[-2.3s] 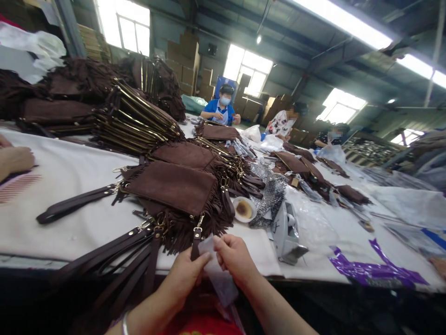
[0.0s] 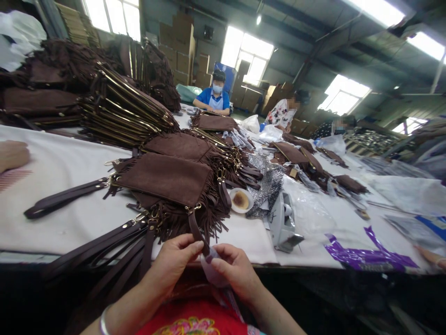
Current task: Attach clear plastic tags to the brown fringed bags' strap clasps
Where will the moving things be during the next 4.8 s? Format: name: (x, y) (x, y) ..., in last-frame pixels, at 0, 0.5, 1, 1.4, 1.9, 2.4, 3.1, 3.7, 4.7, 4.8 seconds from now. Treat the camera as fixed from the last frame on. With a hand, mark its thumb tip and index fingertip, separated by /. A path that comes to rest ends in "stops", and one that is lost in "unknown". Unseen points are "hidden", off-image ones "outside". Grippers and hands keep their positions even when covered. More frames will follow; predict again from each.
clear plastic sleeve: (219, 277) (221, 279) (232, 276) (220, 271) (221, 275) (220, 269) (214, 268) (213, 271) (208, 263) (207, 263)
left hand: (206, 243)/(207, 243) (198, 214)/(201, 220) (206, 218)/(203, 219) (202, 220)/(200, 222) (202, 220)/(200, 223) (201, 226)/(202, 229) (194, 220)/(197, 223) (196, 215)/(192, 224) (190, 222)/(192, 227) (187, 222)/(189, 228)
right hand: (212, 262)/(208, 255) (215, 261)/(214, 260) (218, 235)/(216, 239) (206, 222)/(206, 225) (208, 236)/(206, 239) (205, 220)/(204, 226) (204, 225)/(203, 229) (203, 222)/(202, 223) (197, 212)/(195, 210) (197, 212)/(195, 211)

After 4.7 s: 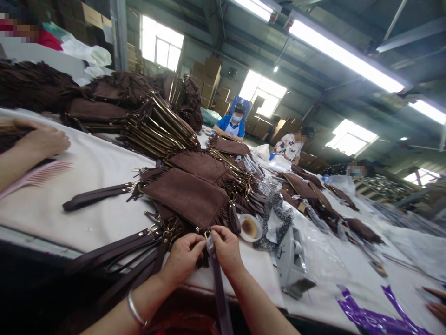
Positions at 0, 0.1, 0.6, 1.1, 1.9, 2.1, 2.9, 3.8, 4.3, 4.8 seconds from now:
brown fringed bag with wrist strap: (186, 197) (186, 198) (187, 197) (186, 197) (189, 198) (190, 195) (189, 195) (190, 203) stops
clear plastic sleeve: (220, 290) (219, 290) (211, 287) (208, 281) (215, 282) (212, 279) (206, 266) (194, 278) (192, 283) (188, 290)
left hand: (207, 241)/(208, 247) (205, 240)/(205, 248) (200, 239)/(200, 244) (199, 234)/(199, 238) (221, 277)/(223, 286) (219, 274)/(219, 285) (215, 280)/(212, 281) (200, 301)/(195, 311) (194, 303)/(196, 303) (198, 299)/(195, 307)
right hand: (213, 232)/(210, 230) (213, 232)/(211, 231) (212, 237)/(210, 237) (206, 263)/(205, 268) (209, 236)/(210, 242) (211, 234)/(212, 239) (209, 245)/(206, 255) (210, 235)/(211, 239) (207, 233)/(214, 239) (207, 223)/(205, 237)

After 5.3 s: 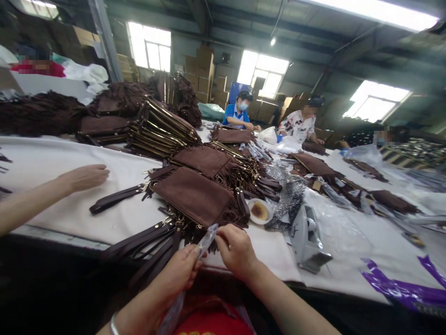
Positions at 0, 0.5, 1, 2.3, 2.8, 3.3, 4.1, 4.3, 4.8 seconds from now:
clear plastic sleeve: (192, 265) (201, 251) hidden hidden hidden hidden (196, 256) (195, 258) (194, 253)
left hand: (204, 244)/(204, 256) (204, 254)/(205, 267) (201, 256)/(206, 262) unknown
right hand: (217, 236)/(215, 236) (203, 245)/(207, 247) (202, 257)/(204, 256) (328, 230)/(324, 226) (329, 245)/(328, 249) (298, 271)/(302, 280) (195, 254)/(198, 262) (195, 255)/(191, 262) (197, 260)/(184, 248)

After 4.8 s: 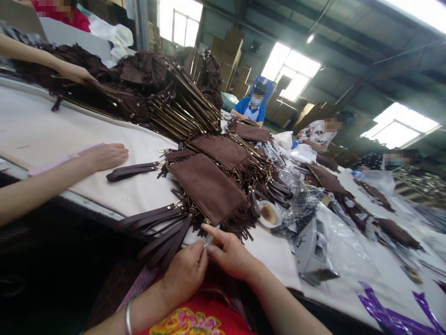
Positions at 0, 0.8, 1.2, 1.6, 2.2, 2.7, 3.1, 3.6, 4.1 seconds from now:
left hand: (205, 251)/(206, 260) (203, 248)/(203, 258) (204, 247)/(205, 257) (201, 249)/(202, 241) (201, 249)/(206, 247) (207, 244)/(209, 251) (206, 243)/(207, 249) (206, 246)/(207, 248) (209, 244)/(206, 258)
right hand: (211, 250)/(199, 235) (211, 241)/(205, 233) (210, 243)/(206, 235) (209, 243)/(205, 234) (212, 246)/(209, 232) (215, 253)/(218, 247) (216, 253)/(216, 251) (210, 248)/(209, 255) (213, 250)/(211, 257)

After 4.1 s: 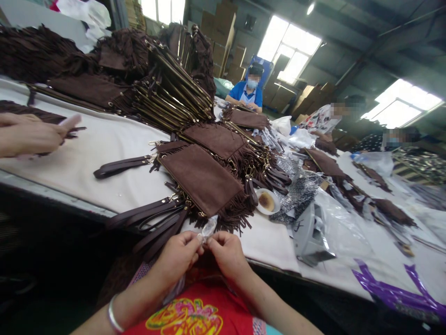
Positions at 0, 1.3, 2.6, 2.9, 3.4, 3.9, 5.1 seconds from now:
clear plastic sleeve: (206, 233) (187, 269) (190, 269) (190, 271) (192, 267) (190, 265) (260, 252)
left hand: (204, 236)/(202, 249) (200, 236)/(206, 246) (207, 233)/(210, 235) (203, 234)/(207, 237) (204, 236)/(204, 245) (195, 250)/(202, 250) (230, 226)/(229, 224)
right hand: (209, 241)/(208, 248) (205, 231)/(210, 235) (209, 233)/(211, 235) (208, 230)/(212, 236) (207, 232)/(212, 237) (209, 229)/(215, 233) (243, 220)/(235, 219)

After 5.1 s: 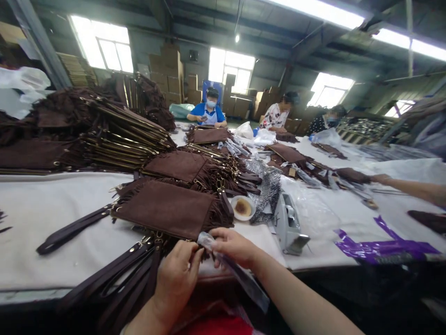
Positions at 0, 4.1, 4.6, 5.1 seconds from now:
brown fringed bag with wrist strap: (164, 209) (190, 171) stops
clear plastic sleeve: (233, 268) (222, 238) stops
right hand: (210, 242)/(206, 242) (302, 213)/(305, 210) unknown

